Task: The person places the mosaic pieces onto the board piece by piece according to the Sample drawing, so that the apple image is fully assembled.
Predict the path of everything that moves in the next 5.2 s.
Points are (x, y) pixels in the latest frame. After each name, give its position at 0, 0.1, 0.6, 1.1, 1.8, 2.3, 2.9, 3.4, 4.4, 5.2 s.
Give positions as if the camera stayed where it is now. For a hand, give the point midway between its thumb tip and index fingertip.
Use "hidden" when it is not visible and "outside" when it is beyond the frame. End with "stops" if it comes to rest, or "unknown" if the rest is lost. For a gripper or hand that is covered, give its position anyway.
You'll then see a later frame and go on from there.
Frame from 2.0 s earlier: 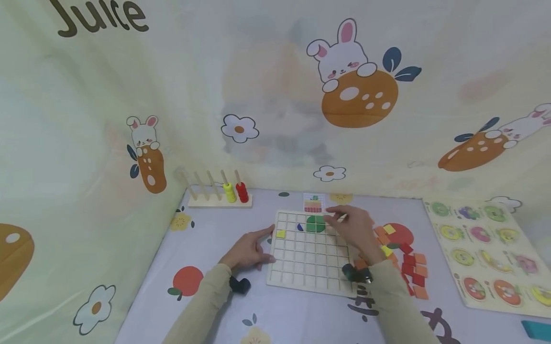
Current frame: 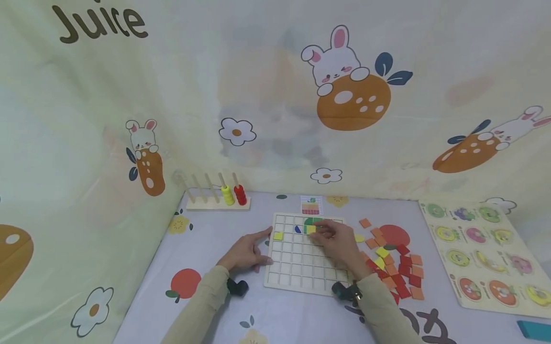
yellow mosaic tile: (311, 229) (302, 232) (289, 236) stops
yellow mosaic tile: (351, 235) (351, 235) (351, 235) (351, 235) (352, 236) (352, 236) (354, 231) (345, 231) (299, 237) (297, 236)
right hand: (320, 228) (310, 231) (297, 235) (296, 235) (338, 229) (358, 235) (359, 231) (351, 230) (307, 236) (306, 236)

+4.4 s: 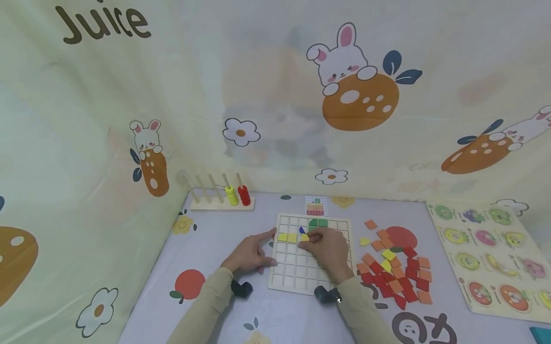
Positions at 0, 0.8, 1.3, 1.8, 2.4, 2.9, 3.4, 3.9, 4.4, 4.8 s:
yellow mosaic tile: (364, 242) (364, 242) (364, 242) (365, 241) (368, 238) (355, 230) (337, 231) (315, 237) stops
right hand: (311, 238) (310, 237) (316, 235) (367, 237) (369, 236) (362, 226) (344, 226) (321, 234) stops

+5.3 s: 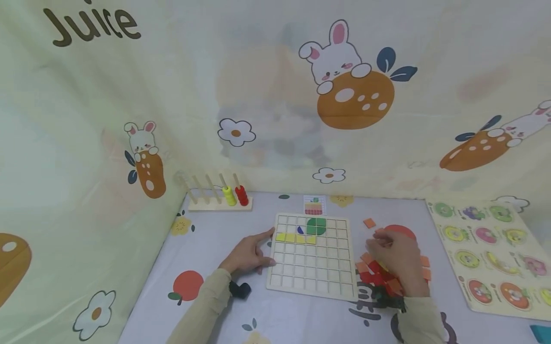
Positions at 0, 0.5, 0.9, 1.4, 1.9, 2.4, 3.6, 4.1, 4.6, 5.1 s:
yellow mosaic tile: (386, 252) (385, 250) (371, 238) (327, 237) (323, 239) stops
yellow mosaic tile: (384, 264) (384, 264) (384, 264) (384, 264) (384, 264) (384, 264) (383, 262) (384, 264) (385, 263) (366, 243)
right hand: (376, 237) (391, 249) (376, 232) (335, 235) (331, 236) (331, 237) (384, 258) (386, 259) (389, 261) (371, 243)

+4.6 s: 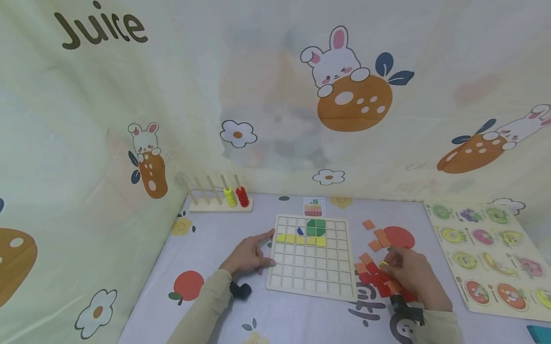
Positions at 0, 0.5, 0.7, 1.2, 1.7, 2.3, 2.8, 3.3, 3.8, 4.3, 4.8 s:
yellow mosaic tile: (384, 264) (365, 243) (350, 241) (332, 239) stops
orange mosaic tile: (368, 225) (368, 225) (368, 225) (368, 225) (368, 225) (368, 225) (367, 224) (369, 230) (373, 223) (345, 245) (333, 254)
right hand: (388, 262) (370, 244) (356, 239) (339, 238) (339, 241) (345, 235) (373, 222) (372, 224) (377, 216) (350, 241) (339, 250)

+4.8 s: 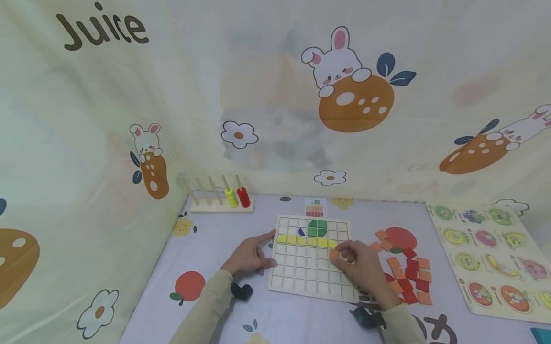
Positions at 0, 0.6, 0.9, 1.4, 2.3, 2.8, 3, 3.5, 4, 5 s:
orange mosaic tile: (381, 235) (381, 235) (381, 235) (381, 235) (381, 239) (381, 238) (374, 233) (338, 258) (336, 263) (335, 264)
right hand: (341, 251) (343, 249) (343, 251) (351, 244) (386, 236) (387, 228) (378, 226) (345, 256) (342, 259) (347, 258)

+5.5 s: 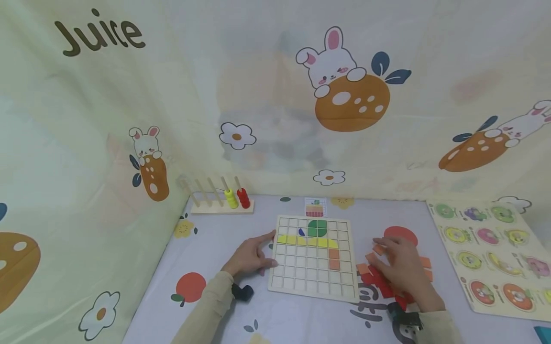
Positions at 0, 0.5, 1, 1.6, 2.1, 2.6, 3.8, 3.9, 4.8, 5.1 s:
orange mosaic tile: (379, 248) (375, 254) (368, 257) (367, 257) (362, 246) (329, 246) (323, 252) stops
right hand: (377, 249) (377, 250) (369, 253) (371, 252) (367, 239) (337, 242) (331, 247) (337, 245) (381, 256) (382, 257)

